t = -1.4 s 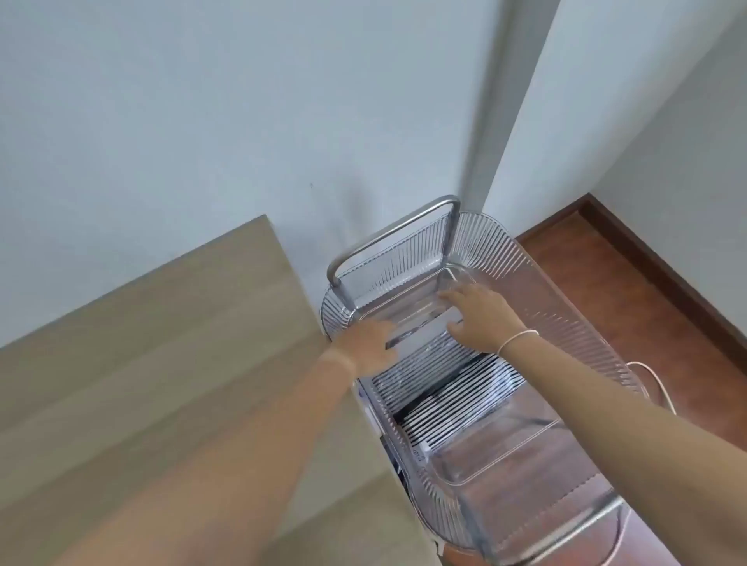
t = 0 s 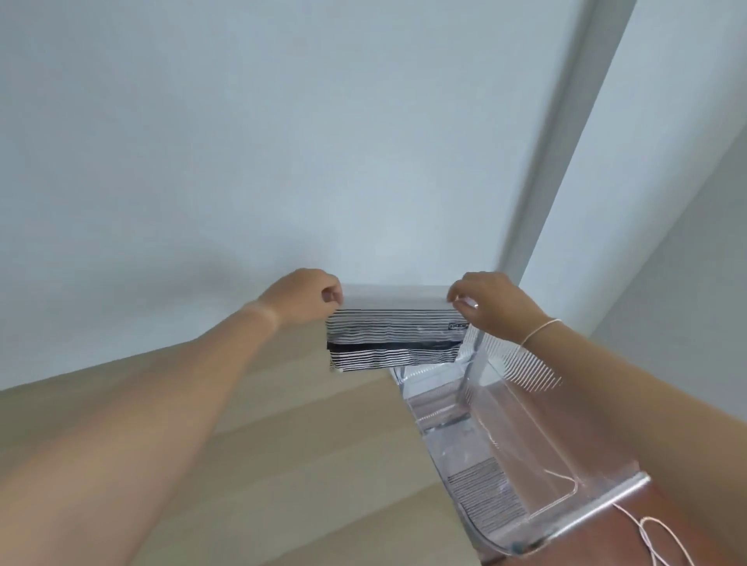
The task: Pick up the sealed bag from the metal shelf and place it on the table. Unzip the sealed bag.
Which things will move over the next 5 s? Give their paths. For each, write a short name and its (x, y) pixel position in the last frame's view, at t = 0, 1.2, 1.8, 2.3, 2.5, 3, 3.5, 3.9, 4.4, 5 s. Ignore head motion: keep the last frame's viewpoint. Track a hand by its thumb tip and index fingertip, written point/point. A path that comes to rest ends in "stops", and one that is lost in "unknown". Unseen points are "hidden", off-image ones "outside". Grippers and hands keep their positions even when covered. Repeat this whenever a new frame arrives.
clear zip bag with black top and white contents: (397, 327) (206, 475) (224, 473) (227, 489) (221, 490) (230, 493) (220, 491) (222, 501) (230, 496) (212, 514)
left hand: (331, 301)/(338, 307) (144, 494)/(161, 483) (195, 469)/(202, 453) (186, 472)/(200, 454) (190, 474)/(198, 464) (180, 475)/(182, 460) (148, 448)/(153, 444) (179, 472)/(190, 434) (199, 453)/(210, 441) (170, 457)/(163, 479)
right hand: (459, 299)/(451, 302) (266, 478)/(257, 474) (237, 453)/(238, 440) (237, 444)/(240, 444) (229, 452)/(232, 452) (247, 421)/(246, 425) (250, 441)/(255, 445) (242, 460)/(242, 465) (233, 457)/(235, 461) (265, 457)/(264, 457)

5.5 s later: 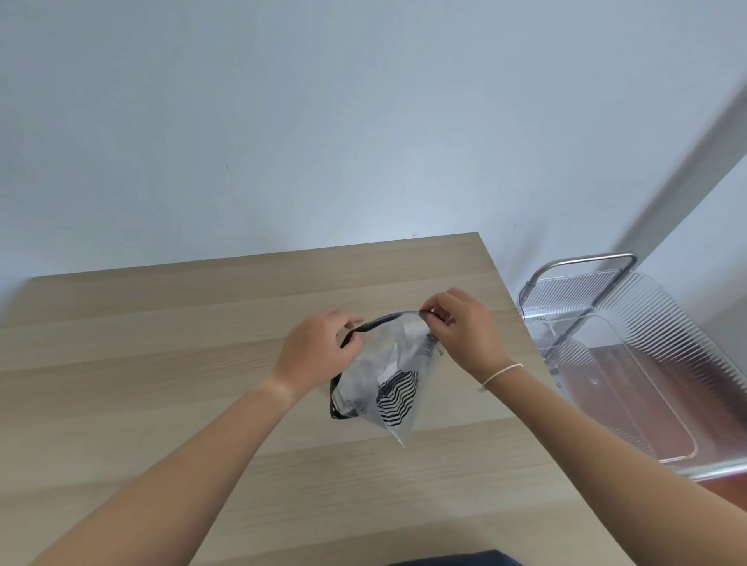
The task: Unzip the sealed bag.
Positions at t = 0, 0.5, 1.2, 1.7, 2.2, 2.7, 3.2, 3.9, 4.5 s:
clear zip bag with black top and white contents: (388, 373) (382, 372) (398, 368) (399, 380) (408, 369) (393, 378) (405, 352) (401, 369) (398, 363)
left hand: (357, 332)/(361, 322) (375, 302)/(382, 300) (369, 316)/(376, 307) (382, 304)/(389, 302) (373, 312)/(382, 292) (369, 304)/(379, 304) (351, 323)/(357, 323) (379, 329)/(378, 335) (358, 323)/(361, 326)
right hand: (425, 313)/(425, 314) (407, 323)/(410, 318) (415, 307)/(437, 318) (405, 338)/(411, 336) (406, 316)/(435, 323) (411, 374)/(420, 368) (429, 337)/(444, 332) (422, 331)/(428, 327) (432, 332)/(427, 330)

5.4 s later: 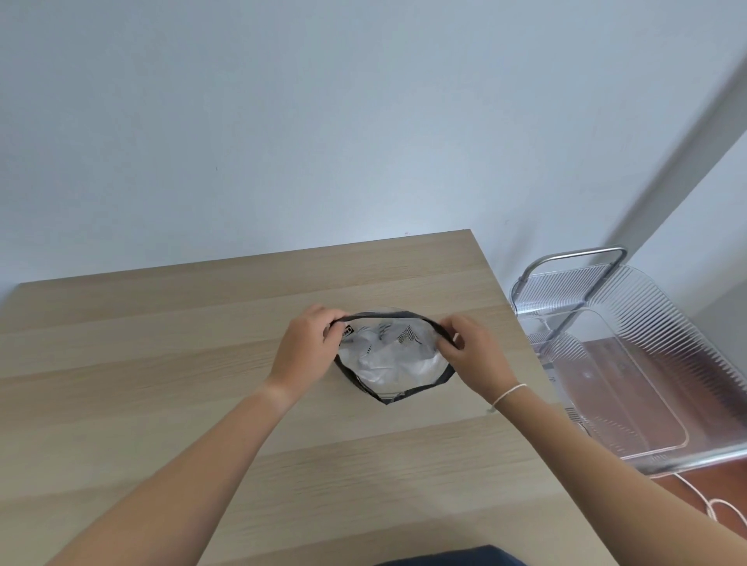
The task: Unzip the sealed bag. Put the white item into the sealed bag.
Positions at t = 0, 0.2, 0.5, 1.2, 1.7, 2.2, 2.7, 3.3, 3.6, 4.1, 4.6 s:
clear zip bag with black top and white contents: (392, 355) (397, 354) (391, 346) (382, 318) (372, 334) (361, 314) (373, 313) (389, 299) (407, 304) (376, 287) (380, 301)
left hand: (338, 321)/(350, 317) (341, 328)/(353, 323) (331, 318)/(343, 311) (380, 332)/(375, 341) (377, 299)/(375, 298) (325, 228)/(329, 244) (380, 242)/(386, 246) (331, 324)/(317, 289) (338, 333)/(351, 311) (312, 304)/(317, 300) (326, 303)/(333, 283)
right hand: (439, 340)/(434, 336) (453, 333)/(455, 341) (458, 319)/(464, 330) (412, 296)/(409, 303) (390, 323)/(389, 320) (425, 334)/(423, 346) (391, 320)/(393, 293) (432, 255)/(421, 261) (446, 260)/(438, 263) (450, 268)/(459, 238) (377, 250)/(390, 254)

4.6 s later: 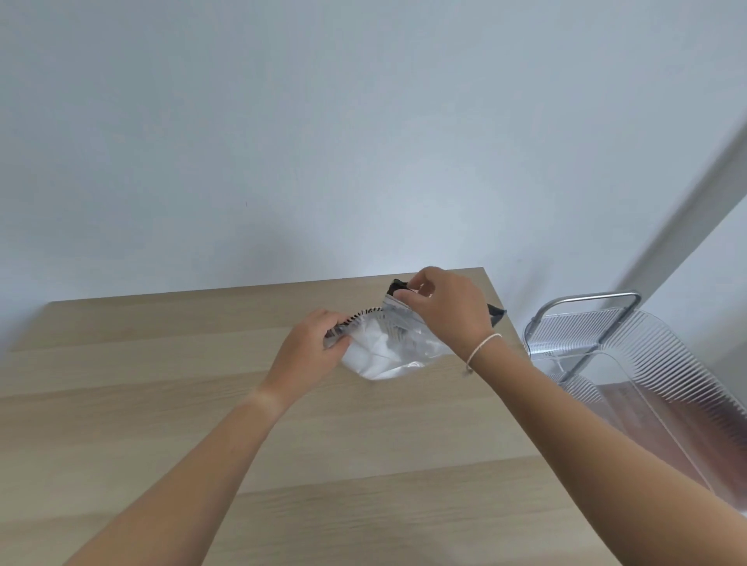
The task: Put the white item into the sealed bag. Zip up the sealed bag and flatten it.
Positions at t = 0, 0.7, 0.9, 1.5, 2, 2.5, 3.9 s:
clear zip bag with black top and white contents: (397, 337) (392, 304) (398, 313) (375, 315) (380, 325) (406, 338) (385, 353)
left hand: (345, 337)/(351, 317) (323, 351)/(324, 345) (362, 332)/(361, 307) (344, 279)/(353, 280) (307, 295)/(316, 297) (381, 318)/(385, 297) (395, 297)/(389, 298)
right hand: (397, 288)/(409, 292) (421, 234)/(430, 243) (396, 250)/(403, 259) (416, 297)/(436, 302) (456, 292)/(460, 295) (422, 271)/(436, 275) (408, 276)/(410, 279)

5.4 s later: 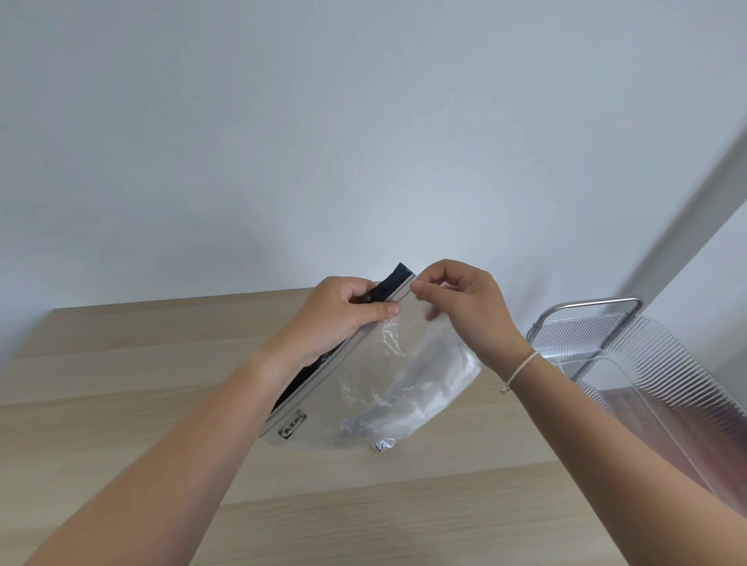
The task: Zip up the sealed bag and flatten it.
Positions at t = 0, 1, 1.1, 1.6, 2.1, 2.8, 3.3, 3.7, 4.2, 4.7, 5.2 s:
clear zip bag with black top and white contents: (383, 371) (377, 380) (375, 380) (378, 375) (381, 372) (379, 374) (378, 374) (377, 376) (386, 363) (401, 351) (404, 348)
left hand: (402, 307)/(393, 314) (398, 311)/(383, 325) (398, 321)/(389, 325) (395, 322)/(377, 335) (395, 326)/(388, 330) (395, 336)/(388, 331) (392, 331)/(388, 331) (393, 330)/(378, 334) (388, 334)/(379, 337) (378, 341)/(369, 342) (371, 347)/(360, 349)
right hand: (412, 283)/(418, 291) (409, 284)/(410, 295) (412, 281)/(412, 292) (407, 284)/(412, 295) (412, 300)/(409, 300) (407, 296)/(410, 298) (409, 298)/(408, 299) (407, 297)/(410, 301) (424, 277)/(420, 286) (441, 267)/(437, 279) (451, 264)/(448, 275)

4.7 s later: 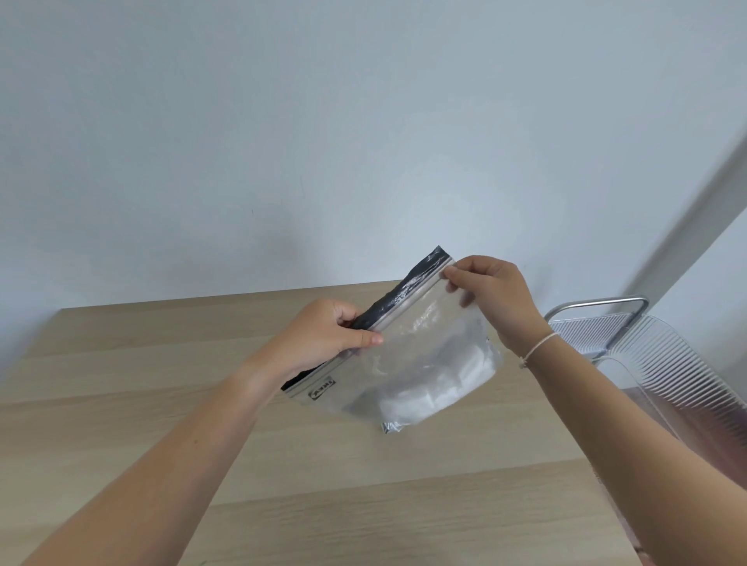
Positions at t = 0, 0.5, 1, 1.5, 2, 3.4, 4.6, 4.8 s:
clear zip bag with black top and white contents: (406, 350) (409, 348) (417, 344) (426, 339) (428, 339) (384, 337) (377, 426) (378, 424)
left hand: (383, 341)/(374, 342) (376, 347)/(365, 349) (362, 345)/(341, 351) (349, 350)/(350, 347) (355, 347)/(354, 344) (299, 294)/(307, 300) (365, 394)/(355, 363) (363, 398)/(351, 367)
right hand: (446, 267)/(442, 278) (456, 263)/(453, 275) (468, 264)/(465, 275) (485, 265)/(480, 272) (490, 267)/(483, 273) (475, 279)/(471, 290) (386, 388)/(401, 357) (388, 393)/(401, 361)

